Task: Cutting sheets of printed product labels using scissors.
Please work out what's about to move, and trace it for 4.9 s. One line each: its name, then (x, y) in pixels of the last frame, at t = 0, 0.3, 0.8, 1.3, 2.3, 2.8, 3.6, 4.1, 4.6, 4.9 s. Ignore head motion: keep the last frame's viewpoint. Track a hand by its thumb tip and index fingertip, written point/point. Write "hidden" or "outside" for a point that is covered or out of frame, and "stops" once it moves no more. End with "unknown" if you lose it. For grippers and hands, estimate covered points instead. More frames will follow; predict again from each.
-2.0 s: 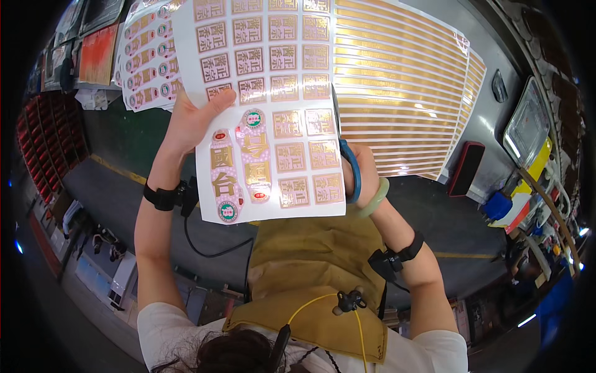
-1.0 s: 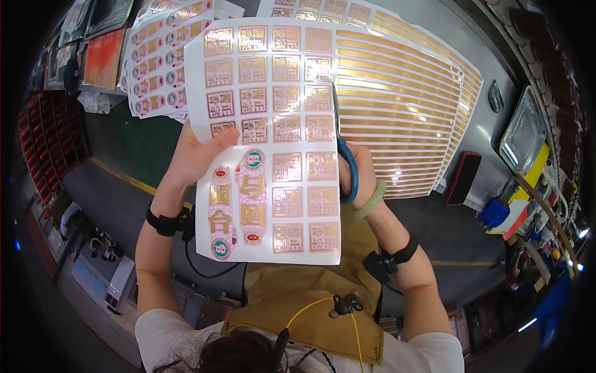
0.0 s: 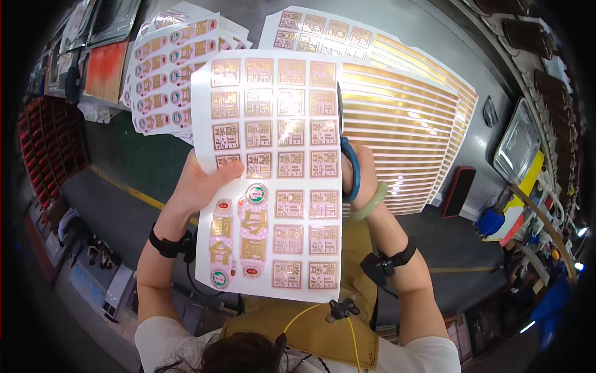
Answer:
blue-handled scissors: (346, 146) (349, 133) (352, 116) (360, 92) (406, 154) (407, 154) (508, 213) (524, 186) (504, 197) (365, 230)
sheet section with square and oval labels: (272, 170) (272, 172) (272, 174) (257, 143) (173, 79) stops
gold-striped sheet section: (399, 132) (406, 131) (400, 121) (400, 121) (421, 148) (462, 183) (515, 191) (470, 186) (434, 196) (415, 203)
left hand: (239, 164)/(245, 147) (239, 166)/(245, 148) (238, 166)/(245, 144) (234, 156)/(239, 133) (347, 77)/(316, 68) (378, 56)/(367, 46) (310, 99)/(304, 78) (317, 97)/(319, 77) (307, 97)/(305, 88) (292, 102)/(292, 94)
right hand: (326, 151)/(320, 152) (326, 134)/(321, 141) (327, 123)/(326, 131) (342, 89)/(337, 108) (396, 165)/(406, 169) (399, 165)/(406, 168) (497, 196)/(510, 185) (496, 174)/(511, 164) (483, 189)/(492, 185) (350, 252)/(359, 240)

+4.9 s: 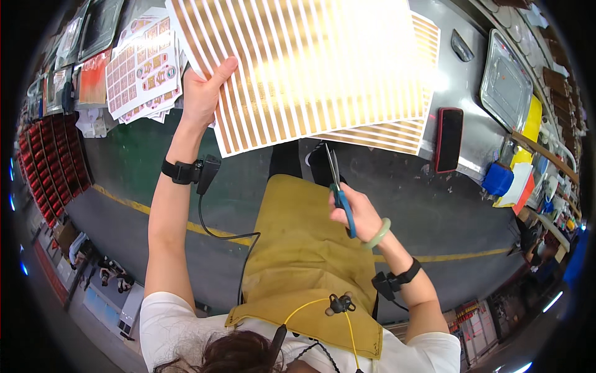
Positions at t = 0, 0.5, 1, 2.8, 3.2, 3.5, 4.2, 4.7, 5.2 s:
blue-handled scissors: (339, 191) (336, 169) (336, 170) (331, 165) (340, 170) (340, 158) (330, 155) (324, 155) (318, 159)
gold-striped sheet section: (298, 61) (295, 82) (291, 87) (293, 86) (293, 93) (282, 99) (263, 99) (257, 110) (251, 113)
gold-striped sheet section: hidden hidden hidden hidden hidden hidden (357, 85) (352, 87) (346, 94)
left hand: (232, 62)/(234, 57) (230, 64)/(232, 59) (228, 72)/(231, 65) (241, 85)/(243, 80) (245, 89)/(246, 84) (249, 97)/(252, 92) (237, 102)/(238, 97) (234, 116)/(236, 112) (231, 118)/(233, 116)
right hand: (324, 217)/(336, 204) (317, 185)/(325, 182) (321, 176)/(333, 193) (318, 175)/(323, 187) (329, 188)/(331, 193) (331, 168)/(336, 167) (310, 165)/(312, 175) (306, 161)/(300, 162) (296, 171)/(296, 167)

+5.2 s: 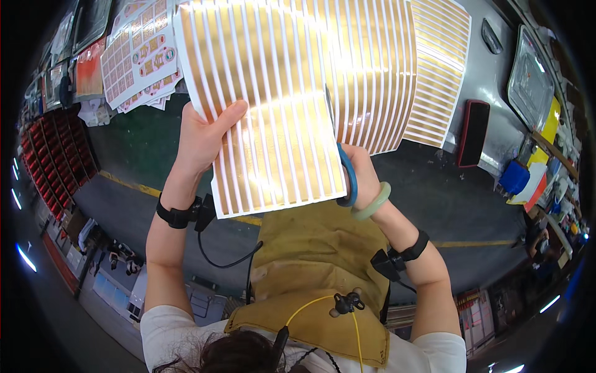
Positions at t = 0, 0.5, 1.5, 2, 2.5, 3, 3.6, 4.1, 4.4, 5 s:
blue-handled scissors: (341, 151) (334, 139) (332, 118) (314, 122) (342, 121) (339, 129) (337, 112) (344, 84) (346, 72) (351, 51)
gold-striped sheet section: (265, 103) (264, 108) (263, 116) (250, 115) (267, 115) (267, 121) (265, 111) (261, 108) (260, 101) (261, 97)
gold-striped sheet section: (374, 79) (370, 79) (370, 75) (364, 81) (381, 72) (381, 80) (380, 78) (390, 67) (390, 60) (392, 56)
left hand: (241, 104)/(243, 101) (238, 111)/(240, 107) (237, 123)/(241, 119) (210, 118)/(216, 106) (247, 153)/(250, 101) (238, 70)/(240, 59) (238, 56)/(240, 53) (233, 45)/(236, 40) (236, 36)/(240, 29) (236, 28)/(239, 24)
right hand: (315, 165)/(315, 159) (313, 150)/(308, 153) (312, 127)/(306, 133) (290, 132)/(292, 130) (321, 126)/(317, 133) (311, 140)/(310, 130) (305, 129)/(305, 124) (316, 95)/(307, 96) (311, 92)/(309, 93) (316, 70)/(316, 71)

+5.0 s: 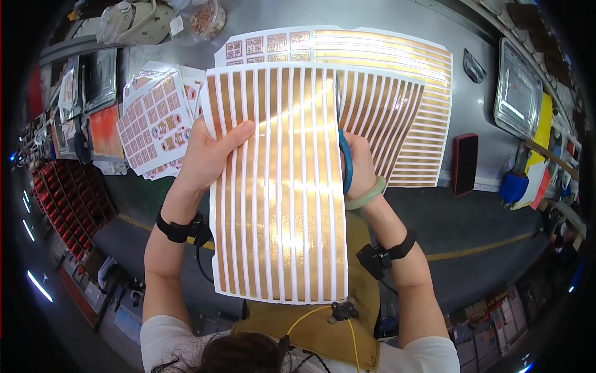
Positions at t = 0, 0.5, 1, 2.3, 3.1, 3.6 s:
blue-handled scissors: (343, 138) (344, 121) (345, 94) (445, 139) stops
gold-striped sheet section: (277, 182) (275, 179) (276, 164) (352, 145) (348, 142) (437, 130)
left hand: (247, 126)/(248, 116) (248, 125)/(250, 113) (253, 111)/(256, 108) (323, 102)/(296, 100) (294, 151)/(291, 115) (342, 151)/(326, 121)
right hand: (317, 151)/(318, 148) (322, 132)/(321, 135) (330, 97)/(329, 110) (369, 136)/(386, 133) (397, 157)/(399, 132) (424, 140)/(428, 118)

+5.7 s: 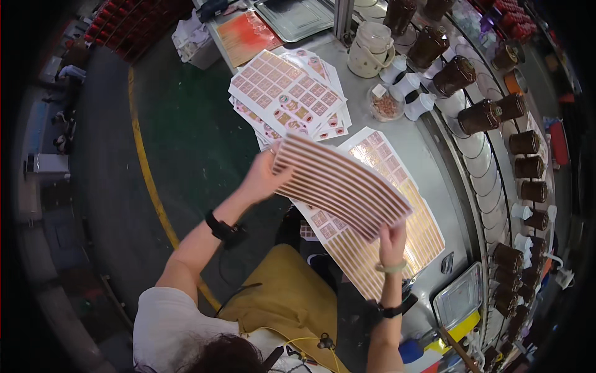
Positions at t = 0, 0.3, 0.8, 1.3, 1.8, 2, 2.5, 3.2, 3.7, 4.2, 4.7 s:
blue-handled scissors: (400, 284) (400, 284) (400, 284) (405, 277) (406, 276) (407, 260) (399, 246) (399, 246) (399, 246) (410, 271) (426, 270)
gold-striped sheet section: (340, 186) (289, 105) (294, 96) stops
full sheet of labels and gold stripes: (386, 228) (386, 228) (386, 228) (383, 213) (388, 216) (389, 210) (391, 206) (389, 206) (389, 204) (373, 207) (377, 205)
left hand: (295, 170)/(298, 155) (256, 81)/(256, 68) (269, 87)/(267, 72) (327, 155)/(316, 142) (332, 149)/(325, 135) (333, 150)/(330, 135) (351, 178)/(368, 158) (359, 184)/(371, 163) (354, 177)/(357, 160) (334, 156)/(339, 155) (343, 167)/(351, 159)
right hand: (385, 226)/(391, 211) (319, 133)/(330, 123) (343, 170)/(349, 166) (398, 274)/(408, 277) (396, 280)/(405, 285) (395, 266)/(404, 267) (388, 252)/(397, 255) (388, 251)/(397, 255) (389, 251)/(397, 255) (404, 267)/(406, 270) (414, 265)/(421, 270)

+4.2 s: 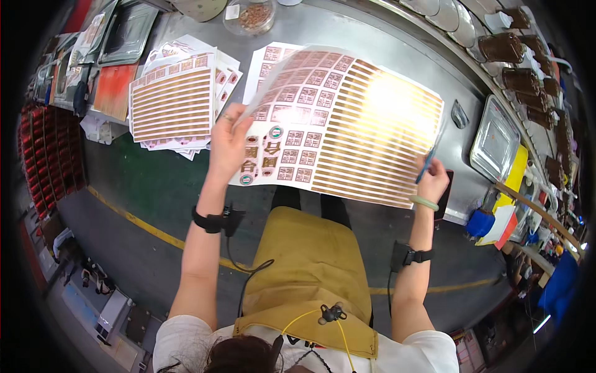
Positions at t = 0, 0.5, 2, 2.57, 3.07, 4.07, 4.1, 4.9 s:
blue-handled scissors: (429, 159) (444, 146) (317, 236) (318, 218) (319, 218) (321, 207) (320, 207) (326, 199)
full sheet of labels and gold stripes: (337, 126) (337, 122) (324, 131) (324, 134) (322, 136) (320, 135) (320, 135) (319, 144)
left hand: (248, 120)/(252, 113) (245, 140)/(246, 123) (251, 118)/(251, 106) (251, 118)/(252, 108) (251, 120)/(254, 110) (251, 120)/(253, 111) (251, 120)/(253, 110) (245, 131)/(247, 119)
right hand: (419, 157)/(424, 158) (429, 148)/(440, 148) (309, 250)/(311, 251) (312, 218)/(308, 231) (310, 218)/(315, 234) (309, 210)/(313, 225) (307, 211)/(312, 225) (310, 200)/(305, 212)

